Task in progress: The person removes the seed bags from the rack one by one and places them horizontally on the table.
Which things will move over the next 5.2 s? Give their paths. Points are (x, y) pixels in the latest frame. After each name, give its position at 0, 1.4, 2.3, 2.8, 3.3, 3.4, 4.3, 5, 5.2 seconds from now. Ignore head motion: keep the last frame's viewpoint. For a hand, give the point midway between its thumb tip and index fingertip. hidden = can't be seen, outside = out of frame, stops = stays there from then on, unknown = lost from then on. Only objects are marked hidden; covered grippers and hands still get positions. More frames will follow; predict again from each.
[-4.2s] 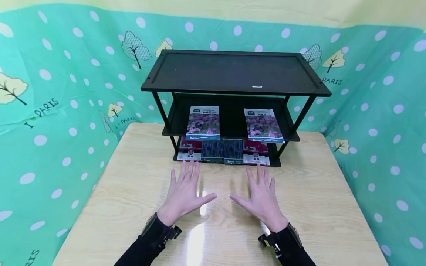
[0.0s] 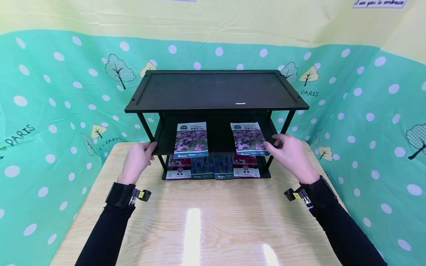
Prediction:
purple flower seed packet: (249, 138) (249, 139) (249, 139) (249, 139) (253, 141) (254, 142) (265, 168) (285, 189) (287, 192)
right hand: (270, 141) (266, 152) (268, 150) (269, 149) (274, 150) (276, 151) (291, 175) (309, 198) (312, 203)

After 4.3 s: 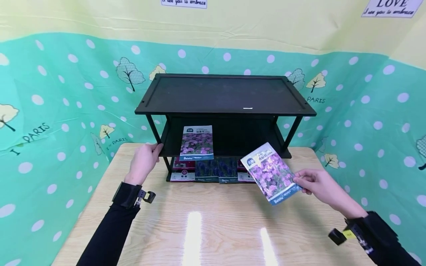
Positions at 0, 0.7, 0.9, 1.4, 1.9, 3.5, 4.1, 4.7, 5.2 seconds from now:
purple flower seed packet: (270, 173) (290, 194) (292, 198) (297, 205) (299, 207) stops
right hand: (296, 181) (315, 205) (317, 210) (320, 218) (320, 222) (329, 225) (315, 192) (285, 164) (251, 162)

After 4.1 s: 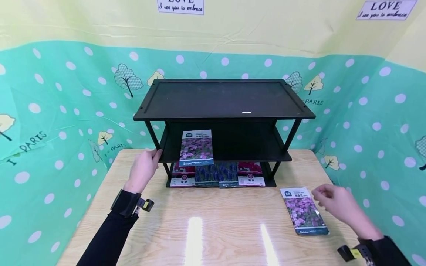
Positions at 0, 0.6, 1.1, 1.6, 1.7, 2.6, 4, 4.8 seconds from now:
right hand: (316, 194) (286, 167) (251, 165) (229, 159) (225, 160) (215, 161) (214, 158) (215, 158)

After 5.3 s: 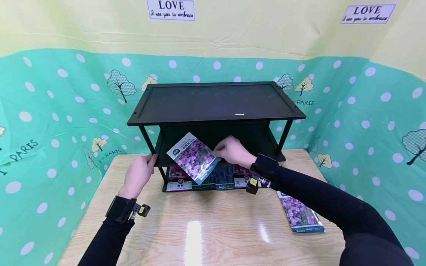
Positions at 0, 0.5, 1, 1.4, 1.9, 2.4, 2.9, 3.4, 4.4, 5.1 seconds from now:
purple flower seed packet: (194, 158) (207, 161) (223, 166) (237, 167) (253, 175) (260, 188) (263, 203) (273, 203) (274, 212) (273, 210)
right hand: (214, 155) (228, 159) (248, 165) (263, 169) (279, 181) (287, 194) (290, 207) (297, 213) (295, 225) (292, 224)

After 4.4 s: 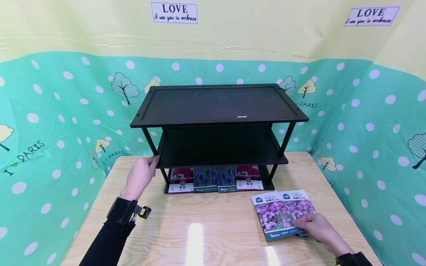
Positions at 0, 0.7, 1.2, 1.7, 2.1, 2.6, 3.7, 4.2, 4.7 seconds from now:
right hand: (298, 228) (295, 227) (296, 230) (296, 222) (290, 214) (279, 201) (271, 192) (264, 188) (261, 186)

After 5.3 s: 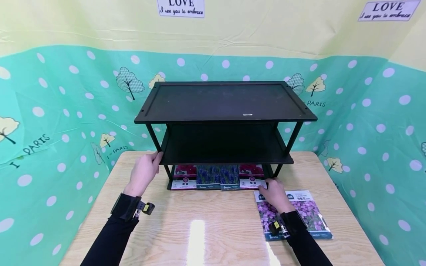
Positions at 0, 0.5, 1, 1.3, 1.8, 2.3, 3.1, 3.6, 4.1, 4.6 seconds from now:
right hand: (264, 186) (264, 185) (264, 186) (264, 187) (265, 187) (265, 186) (268, 187) (270, 187) (270, 186) (274, 186)

